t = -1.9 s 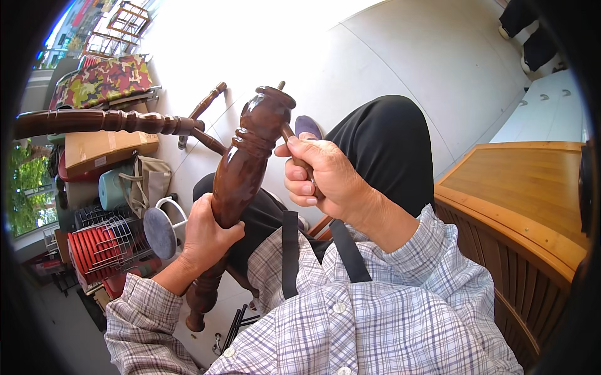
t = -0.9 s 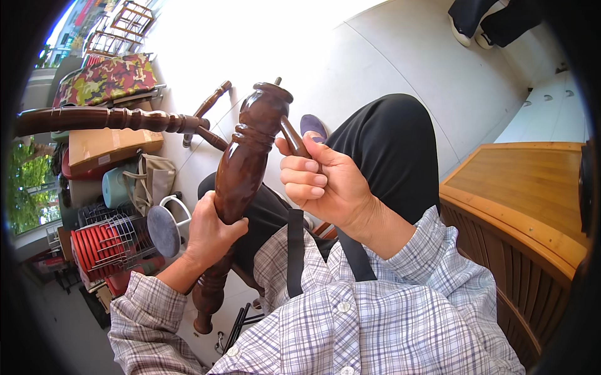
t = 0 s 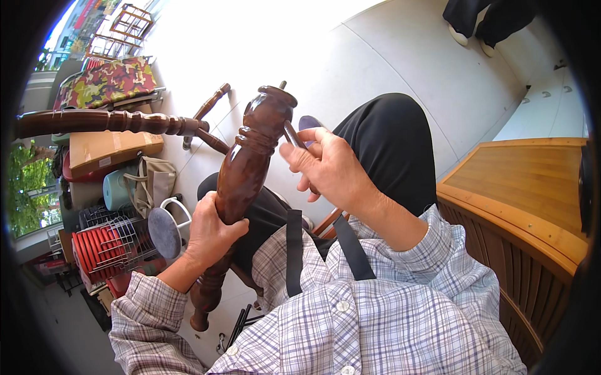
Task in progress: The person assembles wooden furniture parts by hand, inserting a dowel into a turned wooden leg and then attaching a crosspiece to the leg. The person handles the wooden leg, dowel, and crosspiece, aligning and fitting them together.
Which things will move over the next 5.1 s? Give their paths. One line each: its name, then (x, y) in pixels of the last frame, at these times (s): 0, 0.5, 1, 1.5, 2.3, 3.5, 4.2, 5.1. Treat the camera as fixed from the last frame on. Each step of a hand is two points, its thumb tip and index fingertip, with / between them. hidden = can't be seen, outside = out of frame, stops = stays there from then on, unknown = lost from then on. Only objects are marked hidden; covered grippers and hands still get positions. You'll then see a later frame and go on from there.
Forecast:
wooden peg with knob end: (300, 148) (299, 152) (310, 165) (307, 155) (303, 147) (303, 143) (308, 156) (307, 157)
right hand: (293, 143)/(294, 147) (302, 137)/(277, 148) (294, 135)/(288, 156) (290, 150)/(300, 155) (291, 149)/(300, 148) (296, 142)/(292, 145) (301, 146)/(305, 154) (301, 145)/(293, 150)

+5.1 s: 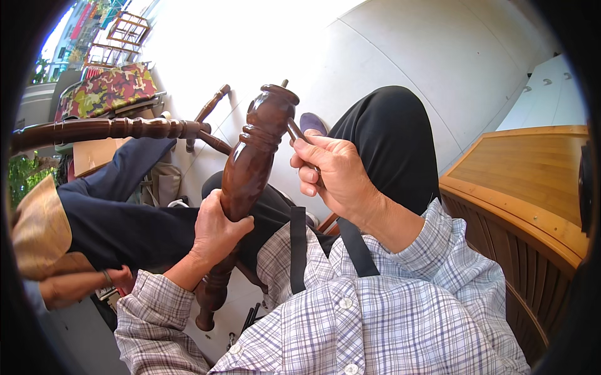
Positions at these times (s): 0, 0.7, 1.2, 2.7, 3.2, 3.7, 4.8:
right hand: (299, 143)/(291, 148) (294, 142)/(294, 152) (299, 122)/(294, 135) (302, 135)/(280, 144) (293, 133)/(284, 153) (291, 126)/(281, 142) (288, 129)/(288, 147)

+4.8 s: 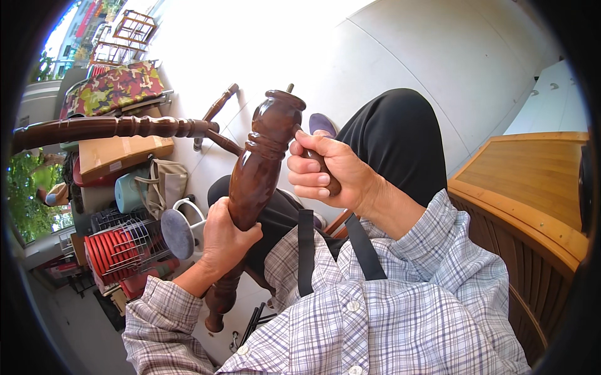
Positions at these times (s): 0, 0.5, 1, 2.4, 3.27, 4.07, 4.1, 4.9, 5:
wooden peg with knob end: (317, 161) (310, 147) (316, 163) (316, 167) (316, 167) (316, 157) stops
right hand: (299, 132)/(300, 151) (294, 146)/(305, 156) (295, 133)/(300, 153) (297, 143)/(300, 155) (291, 140)/(301, 156) (294, 145)/(300, 156) (293, 144)/(299, 156) (302, 165)/(315, 158) (301, 161)/(313, 157)

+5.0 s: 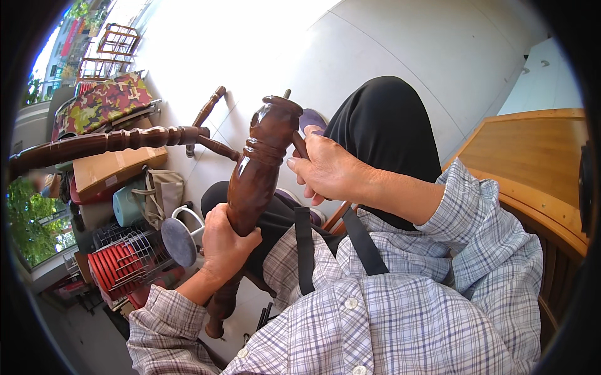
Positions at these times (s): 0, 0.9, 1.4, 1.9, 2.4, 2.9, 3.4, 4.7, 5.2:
long turned wooden post: (249, 198) (250, 199) (250, 194) (257, 206) (263, 229) (256, 224) (254, 216) (292, 203) (299, 205)
wooden peg with knob end: (303, 153) (310, 162) (315, 163) (331, 172) (345, 174) (312, 180) hidden hidden hidden
wooden peg with knob end: hidden hidden hidden hidden hidden hidden hidden (290, 278) (305, 276)
left hand: (256, 232)/(236, 216) (257, 231)/(237, 213) (258, 227)/(236, 207) (263, 238)/(244, 214) (212, 250)/(205, 229) (273, 246)/(258, 202) (269, 232)/(235, 186) (274, 291)/(279, 293) (301, 281)/(308, 282)
right hand: (292, 159)/(305, 154) (284, 141)/(292, 156) (290, 135)/(295, 153) (288, 102)/(300, 110) (308, 102)/(309, 107) (284, 113)/(285, 110) (286, 109)/(282, 110) (273, 133)/(290, 116) (270, 137)/(285, 125)

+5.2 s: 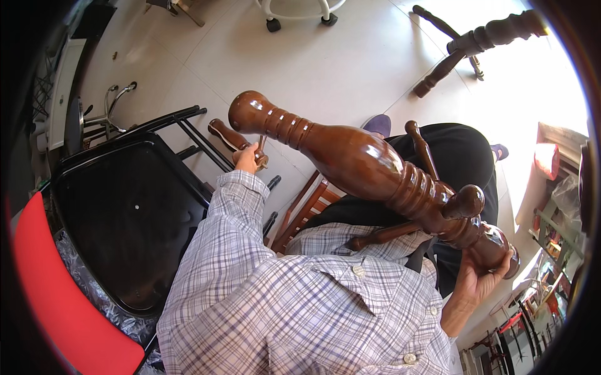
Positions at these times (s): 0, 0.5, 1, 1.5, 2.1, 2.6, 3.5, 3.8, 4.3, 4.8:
long turned wooden post: (421, 195) (416, 198) (406, 198) (471, 242) (452, 251) (447, 242) (456, 239) (445, 234) (435, 230) (432, 239)
wooden peg with knob end: hidden hidden hidden hidden hidden hidden hidden (477, 218) (468, 206) (464, 212)
short turned wooden post with pegs and sticker: (237, 142) (253, 124) (246, 80) (186, 0) hidden (536, 191) (495, 181) (499, 164) (501, 158) (486, 157)
wooden peg with knob end: (262, 142) (269, 118) (279, 83) (229, 24) (490, 208) (504, 225) (482, 212) (497, 194) (501, 190) (486, 189)
left hand: (256, 141)/(252, 146) (245, 113)/(253, 113) (233, 92)/(243, 87) (155, 34)/(195, 14) unknown
right hand: (509, 251)/(501, 235) (511, 250)/(498, 230) (505, 248)/(497, 227) (497, 229)/(490, 214) (479, 230)/(475, 208) (469, 234)/(464, 210) (459, 261)/(456, 213) (457, 254)/(446, 211) (457, 236)/(439, 206) (459, 252)/(450, 246)

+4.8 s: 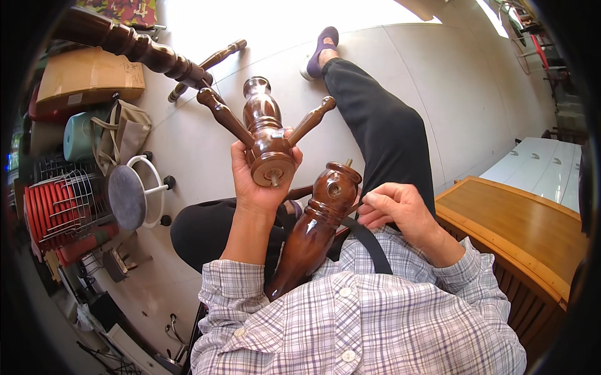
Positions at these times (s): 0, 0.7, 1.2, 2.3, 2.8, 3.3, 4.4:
short turned wooden post with pegs and sticker: (265, 124) (279, 111) (290, 115) (298, 116) (294, 115) (301, 117) (305, 115)
wooden peg with knob end: (311, 121) (320, 134) (322, 149) (329, 139) (334, 141) (340, 156) (331, 146)
left hand: (241, 136)/(270, 123) (244, 122)/(295, 116) (253, 120)/(301, 117) (265, 118)/(309, 118) (265, 118)/(308, 118) (267, 117)/(307, 119) (270, 116)/(313, 122)
right hand: (368, 193)/(362, 194) (322, 154)/(324, 120) (318, 168)/(342, 147) (328, 148)/(339, 138) (335, 162)/(339, 137) (348, 158)/(344, 150) (344, 144)/(347, 134)

